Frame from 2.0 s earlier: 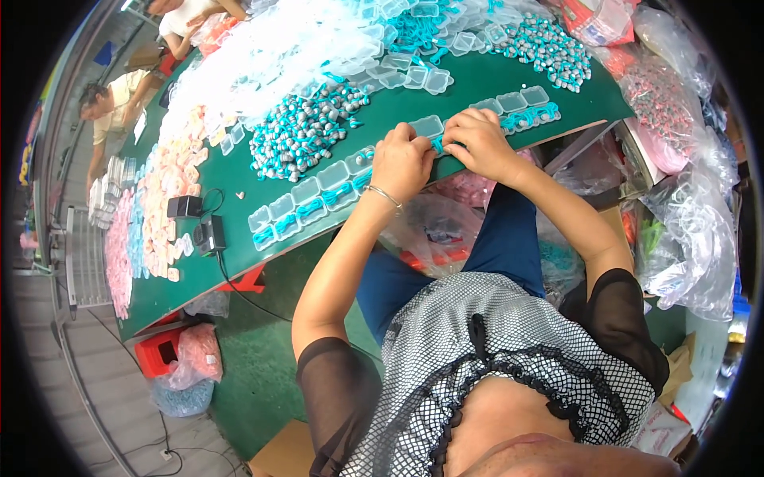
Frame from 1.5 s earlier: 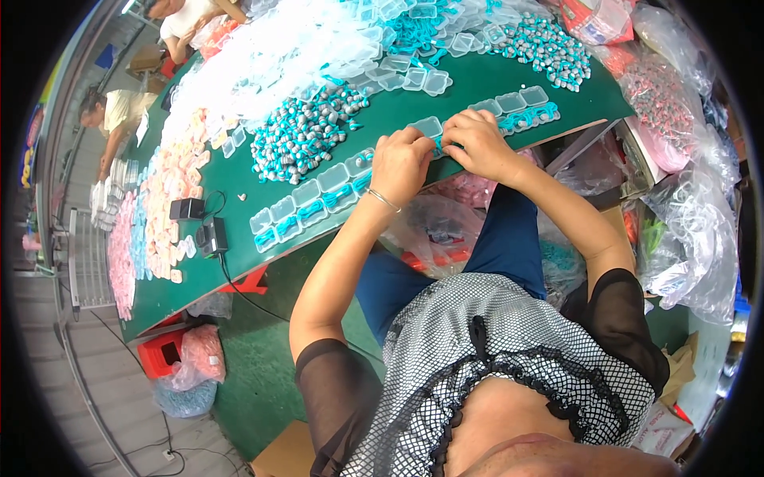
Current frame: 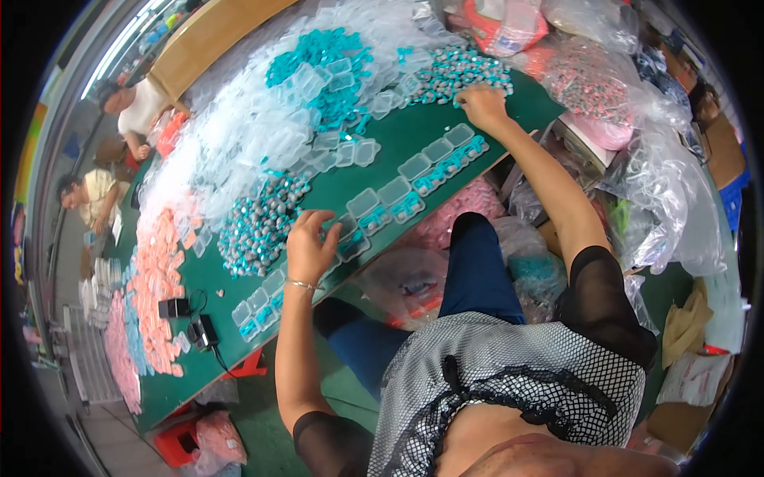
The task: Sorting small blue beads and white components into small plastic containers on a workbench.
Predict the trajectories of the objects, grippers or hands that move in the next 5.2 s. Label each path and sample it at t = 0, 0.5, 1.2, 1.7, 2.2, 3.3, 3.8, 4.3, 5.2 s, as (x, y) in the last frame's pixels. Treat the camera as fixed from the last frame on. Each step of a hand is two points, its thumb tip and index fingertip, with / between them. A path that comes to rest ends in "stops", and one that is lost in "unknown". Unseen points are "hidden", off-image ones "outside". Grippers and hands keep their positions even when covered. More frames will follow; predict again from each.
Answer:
blue and grey earplug: hidden hidden (389, 193) (360, 236) hidden (382, 220) stops
left hand: (339, 226)/(332, 216) (298, 218)/(298, 211) (310, 207)/(306, 203) (356, 243)/(351, 241) (351, 246)/(350, 243) (377, 226)/(376, 220) (366, 221)/(366, 218) (306, 189)/(306, 186) (314, 235)/(308, 229)
right hand: (468, 105)/(462, 102) (467, 99)/(461, 92) (395, 197)/(389, 190) (371, 235)/(369, 232) (370, 233)/(371, 232) (399, 203)/(396, 199) (400, 202)/(396, 199) (434, 158)/(434, 155) (468, 104)/(465, 99)

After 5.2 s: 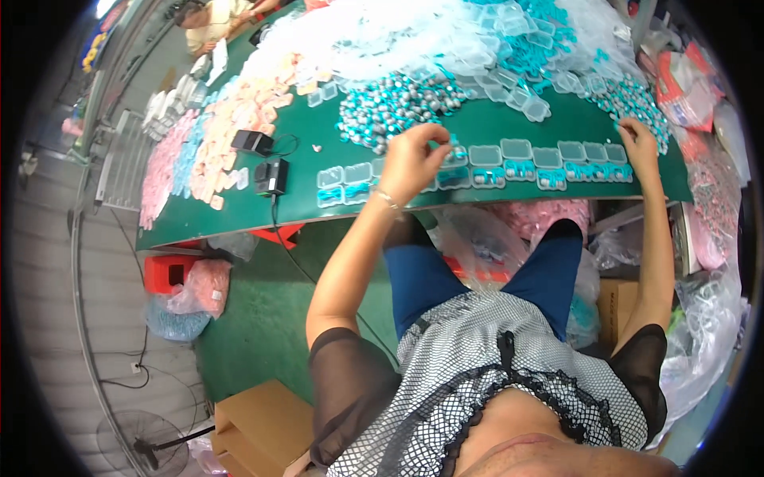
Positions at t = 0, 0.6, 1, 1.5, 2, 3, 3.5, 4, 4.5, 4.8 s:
blue and grey earplug: hidden hidden hidden hidden hidden hidden (559, 120) (440, 175) stops
left hand: (446, 147)/(444, 139) (438, 185)/(439, 180) (441, 185)/(442, 180) (443, 187)/(440, 177) (436, 160)/(442, 150) (400, 178)/(400, 172) (396, 189)/(395, 181) (405, 186)/(406, 181) (411, 186)/(410, 181) (414, 169)/(416, 163)
right hand: (620, 128)/(620, 122) (473, 182)/(473, 177) (463, 178)/(465, 175) (464, 177)/(463, 168) (463, 178)/(463, 168) (607, 110)/(605, 109) (557, 119)/(552, 113) (433, 184)/(434, 178) (433, 181)/(433, 177) (482, 143)/(481, 139)

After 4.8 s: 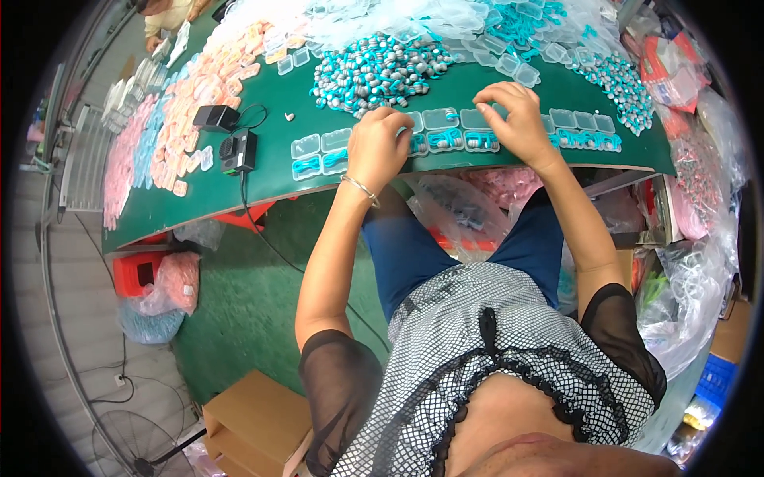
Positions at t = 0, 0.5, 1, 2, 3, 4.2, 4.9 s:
blue and grey earplug: hidden hidden hidden (333, 156) (344, 170) (365, 159) hidden
blue and grey earplug: hidden hidden hidden hidden (561, 83) (381, 150) (384, 151)
left hand: (407, 132)/(409, 126) (434, 114)/(444, 114) (439, 110)/(440, 109) (345, 155)/(344, 148) (357, 163)/(356, 156) (366, 158)/(365, 151) (366, 148)/(363, 140)
right hand: (481, 107)/(480, 103) (552, 110)/(552, 107) (592, 90)/(589, 88) (588, 80)/(590, 77) (559, 83)/(563, 80) (393, 152)/(391, 147) (389, 150)/(388, 143)

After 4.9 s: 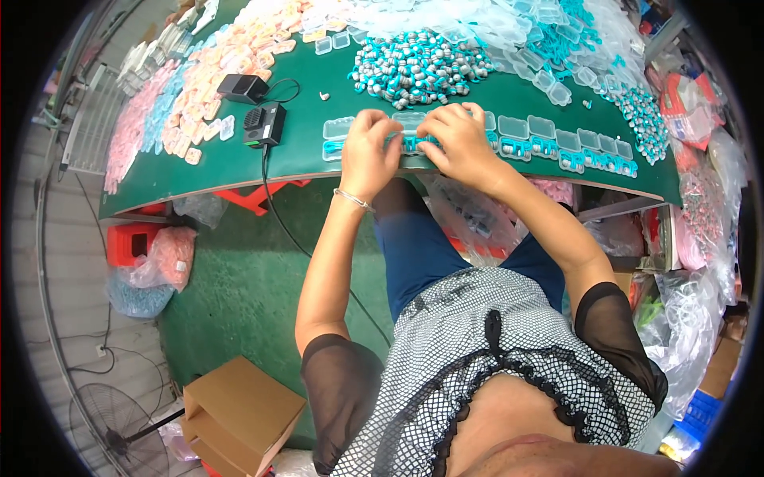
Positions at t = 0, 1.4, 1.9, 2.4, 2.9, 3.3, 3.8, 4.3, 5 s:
blue and grey earplug: hidden (407, 90) (380, 109) (378, 129) (352, 145) (356, 146) (360, 148) stops
blue and grey earplug: hidden hidden (525, 107) (452, 130) (377, 138) (375, 146) (378, 148) stops
left hand: (400, 139)/(400, 131) (402, 96)/(402, 91) (381, 115)/(378, 110) (374, 138)/(373, 129) (362, 147)/(360, 138) (365, 150)/(365, 144) (365, 149)/(363, 142) (359, 125)/(361, 116) (343, 109)/(338, 106)
right hand: (423, 145)/(424, 138) (582, 104)/(578, 96) (533, 105)/(526, 98) (458, 130)/(451, 125) (388, 137)/(387, 134) (384, 148)/(384, 144) (385, 150)/(383, 146) (419, 137)/(409, 133) (607, 109)/(603, 103)

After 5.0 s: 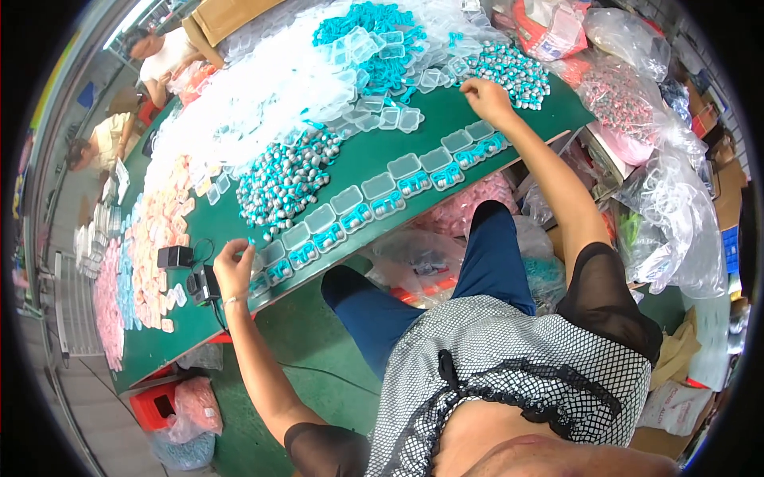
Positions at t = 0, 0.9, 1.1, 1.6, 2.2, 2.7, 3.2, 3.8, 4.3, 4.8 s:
blue and grey earplug: (251, 242) (257, 275) (252, 286) (250, 294) (252, 288) (257, 285) (261, 282) hidden hidden hidden
blue and grey earplug: hidden hidden hidden (322, 233) (263, 277) (267, 278) (269, 277) hidden hidden hidden
left hand: (250, 247)/(245, 245) (261, 278)/(255, 274) (258, 284)/(252, 281) (256, 292)/(248, 286) (257, 286)/(253, 281) (263, 293)/(254, 280) (265, 291)/(252, 279) (257, 286)/(244, 276) (258, 290)/(244, 282) (291, 277)/(271, 261)
right hand: (466, 92)/(460, 89) (471, 93)/(471, 87) (462, 92)/(460, 85) (325, 231)/(320, 225) (266, 279)/(265, 277) (269, 276)/(268, 275) (260, 250)/(257, 244) (270, 277)/(256, 273) (256, 255)/(244, 251) (288, 233)/(285, 231)

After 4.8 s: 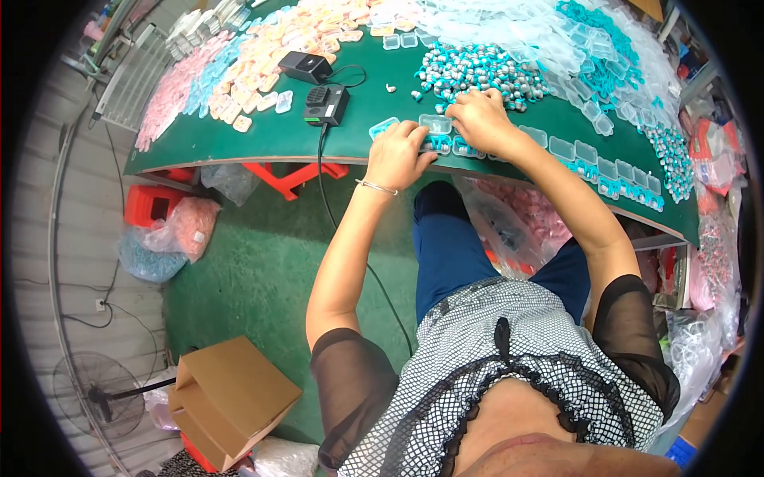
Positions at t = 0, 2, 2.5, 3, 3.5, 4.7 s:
right hand: (457, 120)/(452, 117) (470, 154)/(455, 138) (466, 157)/(453, 140) (462, 146)/(452, 131) (447, 147)/(439, 131) (447, 151)/(434, 144)

